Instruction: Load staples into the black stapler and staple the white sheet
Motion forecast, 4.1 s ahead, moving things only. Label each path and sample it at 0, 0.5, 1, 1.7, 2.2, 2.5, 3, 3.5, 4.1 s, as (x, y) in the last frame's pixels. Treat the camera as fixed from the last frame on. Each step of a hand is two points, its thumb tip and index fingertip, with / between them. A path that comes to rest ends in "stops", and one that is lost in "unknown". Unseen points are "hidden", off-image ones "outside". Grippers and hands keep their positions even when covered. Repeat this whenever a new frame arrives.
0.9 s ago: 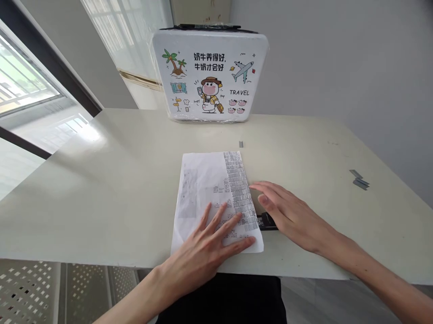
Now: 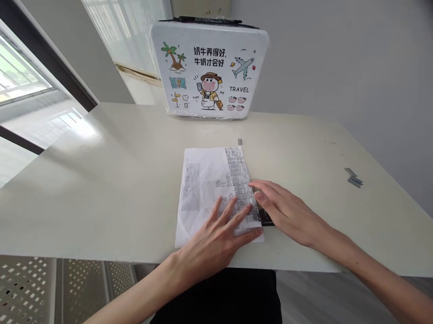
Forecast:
black stapler: (268, 217) (269, 217) (268, 216) (273, 216) (277, 217) (303, 210) (338, 204) (307, 181) (238, 165)
white printed sheet: (218, 193) (222, 192) (223, 192) (222, 193) (222, 193) (217, 196) (276, 201) (319, 193) (319, 193)
left hand: (230, 237)/(262, 231) (238, 234)/(271, 225) (240, 235)/(271, 225) (243, 236)/(273, 226) (236, 240)/(268, 230) (208, 230)/(220, 201) (255, 237)/(258, 202) (270, 196)/(275, 178) (199, 148)/(203, 151)
right hand: (256, 195)/(248, 185) (253, 197)/(246, 186) (252, 198)/(245, 186) (247, 199)/(243, 185) (266, 222)/(256, 207) (302, 216)/(299, 205) (331, 206)/(337, 201) (301, 182)/(306, 180) (254, 152)/(243, 158)

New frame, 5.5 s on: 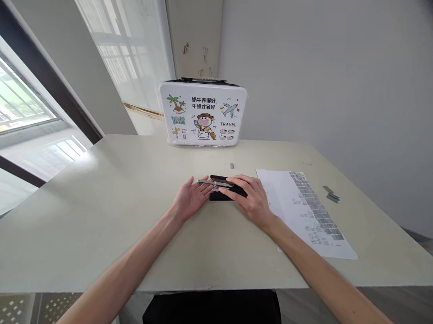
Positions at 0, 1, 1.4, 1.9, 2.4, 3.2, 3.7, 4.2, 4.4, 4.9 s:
black stapler: (227, 188) (232, 182) (224, 176) (206, 164) stops
silver staple strip: (215, 188) hidden hidden (196, 189) (251, 192) (336, 198) (337, 206) stops
left hand: (194, 178)/(208, 177) (215, 194)/(220, 177) (204, 179)/(205, 179) (192, 175)/(202, 173) (196, 175)/(209, 175) (201, 176)/(208, 179) (207, 177)/(203, 186) stops
right hand: (236, 192)/(219, 189) (238, 187)/(231, 178) (225, 181)/(225, 173) (212, 167)/(210, 160) (206, 189)/(203, 189) (335, 200)/(338, 203) (245, 211)/(242, 214) (235, 214)/(235, 220) (235, 214)/(234, 220) (287, 207)/(282, 205)

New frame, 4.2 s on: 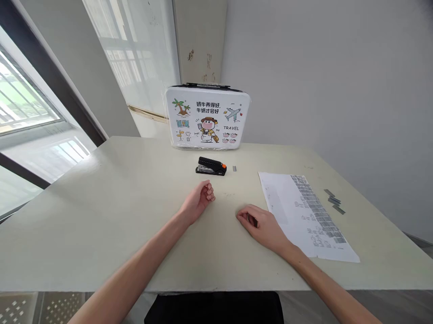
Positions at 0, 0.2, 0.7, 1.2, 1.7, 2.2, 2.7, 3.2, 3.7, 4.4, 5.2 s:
black stapler: (211, 167) (211, 167) (211, 167) (211, 167) (211, 167) (211, 167) (211, 167) (211, 167) (211, 166) (255, 180) (284, 221)
white printed sheet: (302, 213) (302, 213) (302, 213) (297, 214) (241, 232) (211, 233) (215, 227) stops
left hand: (212, 181)/(207, 190) (212, 181)/(208, 190) (212, 181)/(208, 190) (213, 181)/(209, 190) (219, 189)/(218, 198) (218, 197)/(219, 193) (176, 171)/(178, 171) (181, 173)/(182, 174) (181, 173)/(183, 174) (194, 179)/(192, 181) (219, 192)/(220, 192)
right hand: (240, 216)/(239, 222) (240, 216)/(238, 221) (290, 209)/(285, 207) (304, 228)/(301, 205) (248, 244)/(249, 216) (219, 246)/(221, 217) (246, 181)/(243, 182) (246, 182)/(242, 184) (224, 171)/(224, 162) (257, 185)/(257, 179) (303, 210)/(289, 209)

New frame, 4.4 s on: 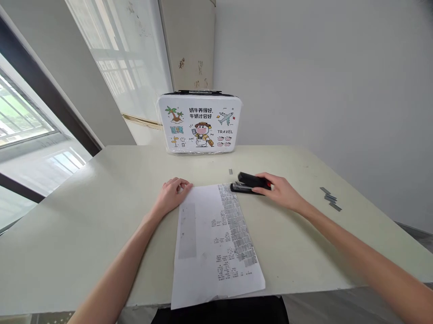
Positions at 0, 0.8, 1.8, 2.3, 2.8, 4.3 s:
black stapler: (251, 184) (283, 224) (286, 222) stops
short silver staple strip: (231, 171) (231, 171) (232, 171) (249, 184) (257, 222) hidden
left hand: (191, 186)/(189, 188) (216, 198)/(217, 197) (237, 172)/(229, 169) (250, 185)/(250, 186) (259, 223)/(258, 220) (266, 232)/(262, 214)
right hand: (253, 188)/(253, 182) (301, 211)/(287, 211) (286, 225)/(284, 218) (286, 225)/(283, 217) (286, 225)/(283, 217) (290, 227)/(283, 219)

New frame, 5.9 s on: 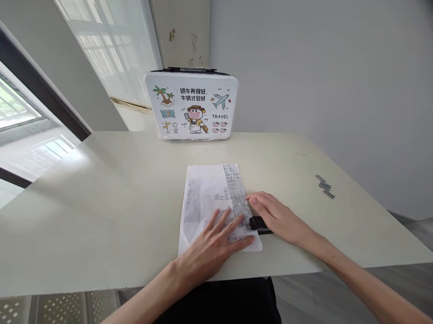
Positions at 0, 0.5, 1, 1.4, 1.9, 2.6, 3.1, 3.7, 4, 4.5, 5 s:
black stapler: (264, 225) (261, 225) (259, 225) (252, 226) (265, 224) (317, 230) (305, 223) (219, 182) (219, 182) (218, 182) (218, 177)
white printed sheet: (217, 207) (220, 205) (219, 206) (219, 206) (219, 206) (238, 200) (285, 185) stops
left hand: (223, 242)/(256, 239) (228, 240)/(259, 236) (227, 239)/(260, 236) (228, 240)/(259, 237) (229, 243)/(253, 236) (218, 232)/(222, 202) (272, 199)/(271, 184) (191, 172)/(194, 174) (189, 172)/(192, 174) (183, 170)/(185, 171) (181, 167)/(189, 170)
right hand: (252, 200)/(246, 206) (250, 203)/(241, 200) (247, 205)/(240, 199) (245, 208)/(237, 196) (257, 227)/(246, 216) (316, 230)/(319, 226) (306, 223)/(308, 218) (217, 183)/(219, 182) (233, 170)/(225, 177) (230, 172)/(226, 181) (221, 182)/(220, 176)

